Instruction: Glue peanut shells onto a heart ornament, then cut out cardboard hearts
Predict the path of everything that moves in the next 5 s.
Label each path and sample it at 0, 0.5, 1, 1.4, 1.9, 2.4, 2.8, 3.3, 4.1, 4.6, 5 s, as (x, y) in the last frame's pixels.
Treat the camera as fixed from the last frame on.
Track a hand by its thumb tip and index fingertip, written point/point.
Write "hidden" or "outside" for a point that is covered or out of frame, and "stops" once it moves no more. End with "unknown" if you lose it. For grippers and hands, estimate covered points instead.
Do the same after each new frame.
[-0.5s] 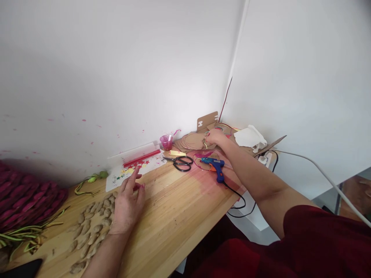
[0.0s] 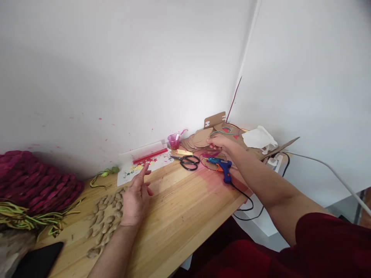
cardboard piece with red heart outline: (202, 139) (166, 133) (145, 159) (146, 164) (150, 161) (154, 161) (151, 161) (147, 162) stops
left hand: (143, 183)/(147, 165) (149, 178)/(156, 180) (144, 176)/(151, 174) (152, 176)/(151, 178) (140, 173)/(144, 178) (146, 169)/(145, 167) (138, 172)/(140, 180) (137, 170)/(137, 175) (137, 169)/(134, 173) (139, 170)/(135, 178) (132, 169)/(133, 174)
right hand: (204, 141)/(210, 144) (185, 133)/(186, 137) (168, 151)/(170, 154) (162, 157)/(167, 160) (160, 161)/(169, 165) (158, 163)/(164, 167) (157, 166)/(165, 169) (157, 165)/(166, 169) (157, 165)/(166, 169) stops

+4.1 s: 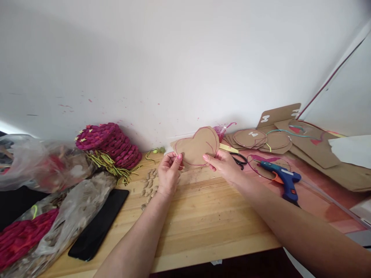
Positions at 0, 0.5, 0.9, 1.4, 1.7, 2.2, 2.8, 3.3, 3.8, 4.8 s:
cardboard piece with red heart outline: (197, 148) (197, 147) (197, 147) (197, 145) (195, 148) (186, 146) (188, 148) stops
left hand: (183, 154)/(179, 157) (185, 155)/(180, 161) (180, 153)/(178, 158) (185, 156)/(179, 161) (185, 156)/(180, 159) (175, 151)/(170, 161) (176, 152)/(171, 161) (177, 152)/(171, 161) (179, 153)/(173, 162) (180, 153)/(174, 161)
right hand: (202, 155)/(209, 161) (203, 154)/(209, 159) (203, 153)/(210, 158) (205, 149)/(212, 156) (203, 149)/(211, 160) (205, 164)/(210, 168) (220, 177)/(217, 175) (217, 178)/(217, 176) (217, 172)/(217, 173) (218, 176)/(216, 176)

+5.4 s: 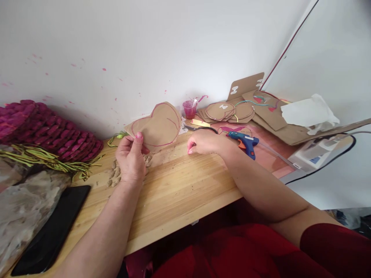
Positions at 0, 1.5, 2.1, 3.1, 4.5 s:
cardboard piece with red heart outline: (157, 128) (154, 122) (151, 117) (149, 123) (151, 124)
black-handled scissors: (202, 129) (197, 133) (186, 108) (183, 126) (176, 132)
left hand: (142, 132)/(138, 143) (144, 133)/(141, 138) (145, 134)/(142, 133) (157, 138)/(155, 136) (162, 142)/(160, 144)
right hand: (191, 153)/(189, 154) (198, 136)/(203, 135) (185, 117)/(186, 120) (169, 134)/(173, 137) (164, 140)/(169, 143)

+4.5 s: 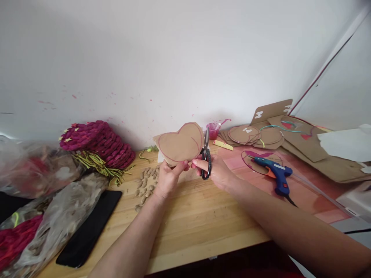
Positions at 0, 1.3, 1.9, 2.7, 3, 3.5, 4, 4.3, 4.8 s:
cardboard piece with red heart outline: (181, 144) (183, 144) (188, 139) (175, 147) (170, 145) (173, 146) (173, 146) (173, 147) (176, 144)
black-handled scissors: (206, 155) (207, 154) (211, 151) (205, 154) (200, 160) (200, 162) (200, 162) (201, 162) (206, 158)
left hand: (189, 161)/(186, 163) (178, 153)/(176, 151) (161, 148)/(170, 149) (180, 155)/(169, 145) (177, 152)/(166, 143) (182, 156)/(174, 148) (183, 157)/(175, 149) (184, 157)/(173, 148) (153, 145)/(161, 145)
right hand: (192, 160)/(195, 163) (194, 159)/(197, 162) (198, 155)/(200, 159) (196, 151)/(200, 165) (191, 160)/(196, 171) (191, 160)/(195, 171) (191, 161)/(195, 172) (192, 159)/(198, 172) (197, 155)/(206, 165)

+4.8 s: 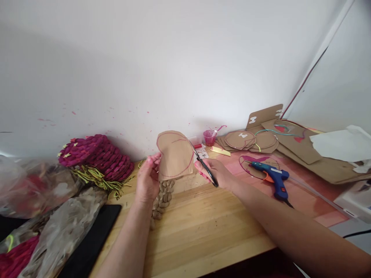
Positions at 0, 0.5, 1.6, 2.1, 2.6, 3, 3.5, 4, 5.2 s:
cardboard piece with red heart outline: (174, 154) (171, 159) (158, 163) stops
black-handled scissors: (204, 166) (202, 166) (194, 177) (194, 178) stops
left hand: (151, 157)/(159, 156) (177, 165)/(175, 162) (171, 163)/(169, 163) (170, 162)/(166, 160) (173, 163)/(168, 161) stops
right hand: (195, 164)/(205, 173) (193, 162)/(195, 177) (186, 175)/(189, 189) (186, 175)/(187, 191) (186, 175)/(191, 192) (187, 175)/(196, 190) (186, 179)/(192, 191) (186, 177)/(195, 192) (183, 181)/(197, 190)

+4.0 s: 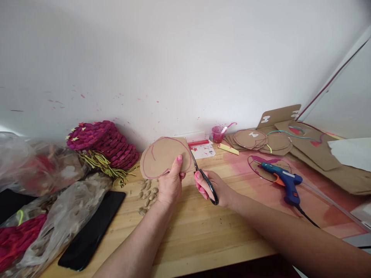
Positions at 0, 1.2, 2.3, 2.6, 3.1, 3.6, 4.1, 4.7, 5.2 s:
cardboard piece with red heart outline: (166, 157) (165, 156) (169, 156) (170, 157) stops
black-handled scissors: (201, 175) (201, 175) (204, 173) (202, 173) (206, 175) (206, 173) (205, 172) stops
right hand: (194, 171)/(201, 187) (190, 175)/(204, 185) (192, 172)/(207, 184) (190, 176)/(205, 184) (194, 170)/(207, 184) (194, 170)/(209, 182) (193, 170)/(207, 183) (196, 167)/(209, 178) (195, 169)/(209, 180)

